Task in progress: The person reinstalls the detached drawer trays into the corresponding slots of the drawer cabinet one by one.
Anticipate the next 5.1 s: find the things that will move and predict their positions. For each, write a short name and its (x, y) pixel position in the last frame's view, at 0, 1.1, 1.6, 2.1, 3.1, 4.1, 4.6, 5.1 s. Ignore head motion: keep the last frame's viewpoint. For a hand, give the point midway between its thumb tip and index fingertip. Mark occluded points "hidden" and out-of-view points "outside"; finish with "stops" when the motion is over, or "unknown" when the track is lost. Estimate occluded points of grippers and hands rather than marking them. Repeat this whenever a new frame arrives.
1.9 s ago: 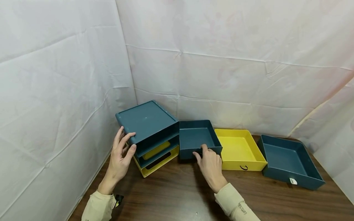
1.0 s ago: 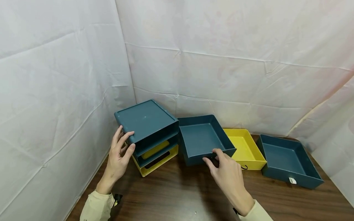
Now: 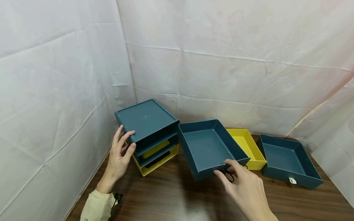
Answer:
teal drawer with black loop: (210, 149) (183, 165) (176, 165) (176, 163) (167, 153) (164, 148) stops
right hand: (219, 171) (197, 190) (190, 188) (189, 186) (179, 169) (170, 159) (172, 168) (169, 167)

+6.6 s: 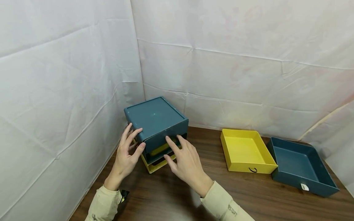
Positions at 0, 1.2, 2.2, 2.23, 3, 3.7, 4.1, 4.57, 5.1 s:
right hand: (164, 147) (189, 149) (239, 157) (241, 157) (278, 167) (300, 185) (300, 185) (300, 184) (305, 182)

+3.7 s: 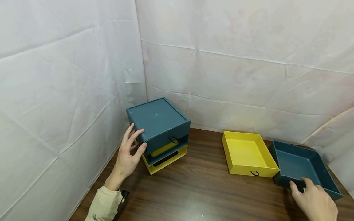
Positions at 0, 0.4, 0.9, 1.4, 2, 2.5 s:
teal drawer with white tab: (303, 169) (303, 169) (303, 169) (305, 169) (309, 165) (309, 162)
right hand: (302, 189) (303, 189) (303, 189) (307, 186) (313, 186) (314, 183)

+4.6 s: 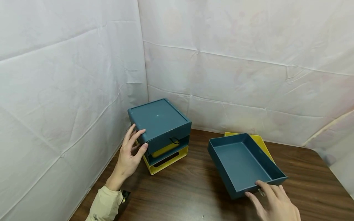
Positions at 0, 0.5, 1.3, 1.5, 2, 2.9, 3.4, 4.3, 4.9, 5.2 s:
teal drawer with white tab: (243, 165) (233, 169) (206, 176) (201, 178) (193, 181) (185, 176) (181, 171) (177, 163) stops
right hand: (251, 190) (241, 196) (216, 205) (212, 208) (205, 211) (195, 205) (192, 196) (181, 181) (178, 178) (182, 181)

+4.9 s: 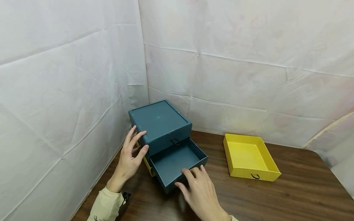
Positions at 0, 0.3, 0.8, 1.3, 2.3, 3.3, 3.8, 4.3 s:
teal drawer with white tab: (176, 163) (176, 163) (175, 162) (172, 157) (170, 153) stops
right hand: (178, 180) (182, 182) (181, 183) (175, 174) (170, 165) (168, 162) (173, 160) (193, 160)

